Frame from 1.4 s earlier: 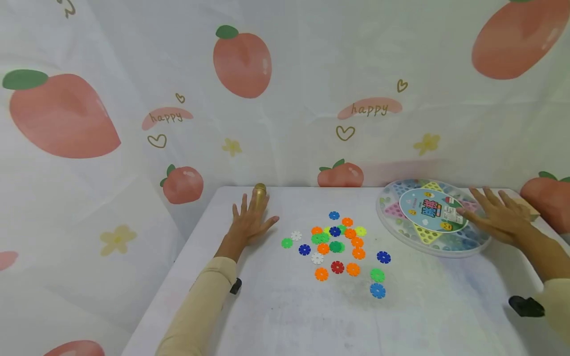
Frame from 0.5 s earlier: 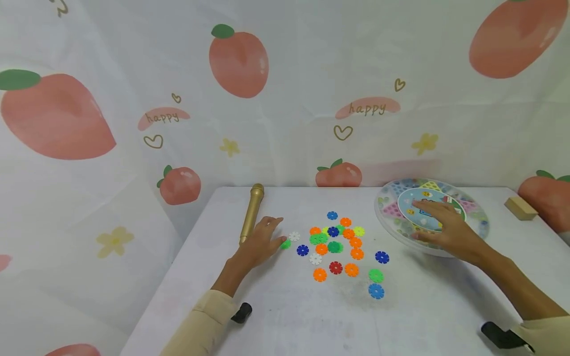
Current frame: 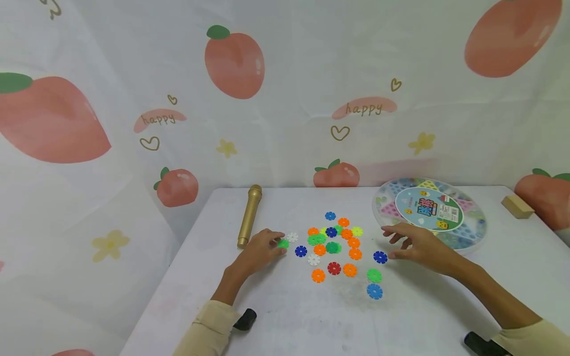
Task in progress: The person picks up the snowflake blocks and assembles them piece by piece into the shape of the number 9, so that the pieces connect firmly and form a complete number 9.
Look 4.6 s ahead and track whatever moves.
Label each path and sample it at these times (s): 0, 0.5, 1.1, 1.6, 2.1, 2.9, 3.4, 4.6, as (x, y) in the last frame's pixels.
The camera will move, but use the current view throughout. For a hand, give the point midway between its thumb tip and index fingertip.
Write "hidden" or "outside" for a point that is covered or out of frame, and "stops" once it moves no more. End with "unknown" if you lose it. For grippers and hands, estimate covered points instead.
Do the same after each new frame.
green snowflake block: (283, 244) (285, 245) (284, 246) (294, 242) (315, 238) (336, 238) (335, 237) (323, 241)
dark blue snowflake block: (380, 257) (380, 257) (381, 258) (376, 258) (359, 241) (347, 236) (345, 236) (344, 243)
left hand: (282, 245) (282, 248) (282, 247) (292, 241) (314, 235) (335, 236) (334, 234) (342, 244)
right hand: (383, 244) (379, 257) (381, 263) (375, 262) (358, 247) (345, 240) (344, 241) (348, 249)

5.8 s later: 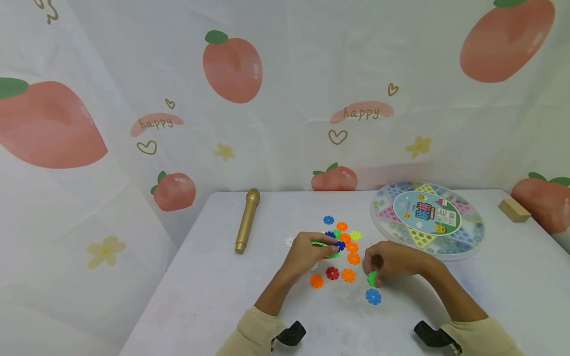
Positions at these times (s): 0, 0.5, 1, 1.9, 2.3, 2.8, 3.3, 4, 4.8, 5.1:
green snowflake block: (319, 243) (322, 245) (322, 247) (322, 248) hidden hidden hidden (332, 250) (330, 271) (329, 270)
dark blue snowflake block: (340, 246) (343, 248) (345, 250) (344, 250) (344, 249) (344, 250) (346, 250) (345, 251) (337, 262) (335, 260)
green snowflake block: (372, 279) (359, 253) (356, 249) (354, 249) (352, 248) (353, 249) (353, 249) (353, 248) (343, 257) (342, 255)
right hand: (369, 281) (359, 255) (356, 246) (353, 248) (352, 246) (352, 247) (352, 247) (351, 247) (353, 263) (359, 284)

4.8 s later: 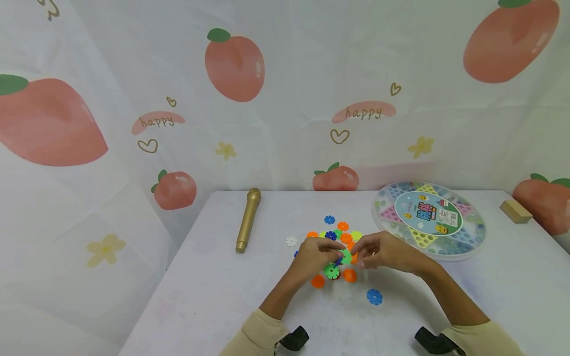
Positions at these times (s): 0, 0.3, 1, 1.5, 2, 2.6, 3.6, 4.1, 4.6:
light blue snowflake block: (374, 297) (374, 297) (374, 297) (373, 296) (365, 278) (359, 247) (354, 246) stops
right hand: (354, 263) (360, 284) (370, 297) (372, 299) (364, 281) (358, 253) (353, 252) stops

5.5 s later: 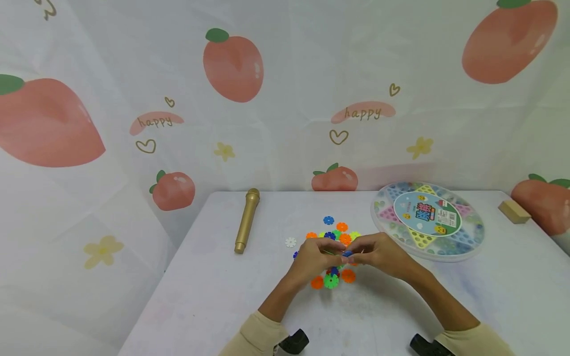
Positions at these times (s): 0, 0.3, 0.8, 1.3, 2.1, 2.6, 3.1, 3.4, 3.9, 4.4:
green snowflake block: (331, 281) (326, 274) (322, 269) (319, 265) (321, 268) (324, 273) (325, 273) (327, 274) (329, 275) (338, 287)
dark blue snowflake block: (333, 271) (328, 264) (325, 261) (325, 259) (326, 261) (328, 265) (329, 264) (329, 266) (331, 267) (337, 276)
green snowflake block: (326, 250) (320, 248) (319, 245) (318, 243) (319, 247) (322, 248) (323, 248) (325, 248) (329, 248) (335, 264)
light blue snowflake block: (347, 253) (340, 248) (338, 244) (336, 243) (341, 248) (343, 249) (343, 248) (344, 248) (342, 248) (341, 255)
orange snowflake block: (348, 276) (348, 276) (348, 278) (350, 268) (353, 245) (352, 246) (352, 246) (351, 246) (349, 245) (346, 246)
left hand: (346, 256) (340, 251) (339, 246) (335, 244) (339, 248) (342, 252) (343, 251) (344, 252) (343, 250) (340, 243)
right hand: (345, 260) (344, 265) (343, 282) (349, 274) (350, 243) (350, 244) (350, 244) (349, 246) (348, 242) (346, 247)

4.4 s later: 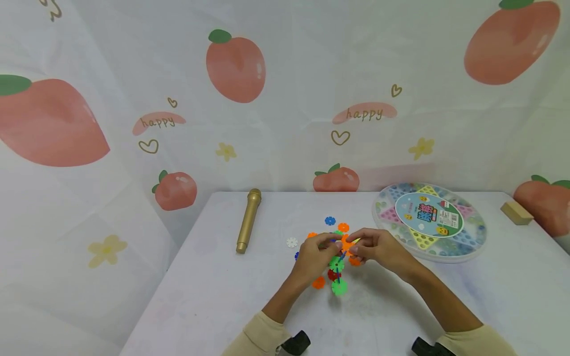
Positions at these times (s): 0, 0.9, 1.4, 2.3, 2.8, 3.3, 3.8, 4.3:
orange snowflake block: (356, 261) (356, 261) (356, 261) (364, 261) (354, 250) stops
right hand: (348, 247) (350, 253) (350, 260) (359, 268) (353, 256) stops

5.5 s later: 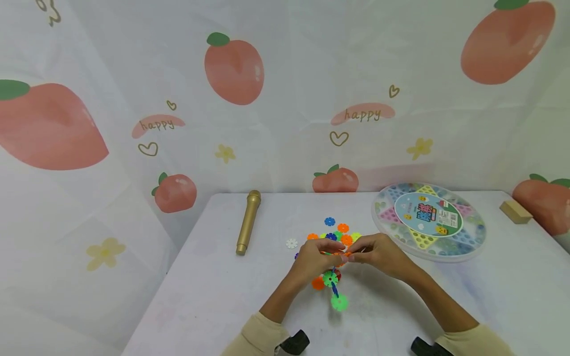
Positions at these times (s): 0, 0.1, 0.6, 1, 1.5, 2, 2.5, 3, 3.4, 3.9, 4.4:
green snowflake block: (339, 303) (339, 304) (327, 295) (322, 296) (322, 298) (321, 299) (323, 300) (323, 299) (325, 301) (327, 303) (334, 300)
dark blue snowflake block: (335, 290) (335, 291) (320, 285) (317, 286) (317, 288) (316, 289) (319, 289) (320, 288) (321, 289) (323, 291) (328, 290)
green snowflake block: (330, 279) (330, 281) (315, 275) (313, 277) (312, 279) (313, 278) (317, 279) (319, 278) (319, 279) stops
orange snowflake block: (345, 254) (344, 254) (329, 248) (325, 250) (325, 252) (328, 253) (333, 254) stops
red snowflake block: (338, 275) (338, 275) (338, 275) (338, 275) (336, 277) (341, 262) (346, 253) (348, 251) (347, 251) stops
left hand: (345, 255) (345, 256) (328, 250) (325, 251) (323, 255) (326, 254) (331, 255) stops
right hand: (345, 259) (344, 260) (335, 269) (329, 276) (333, 278) (339, 264) (344, 250) (345, 247) (343, 249) (342, 250) (342, 245)

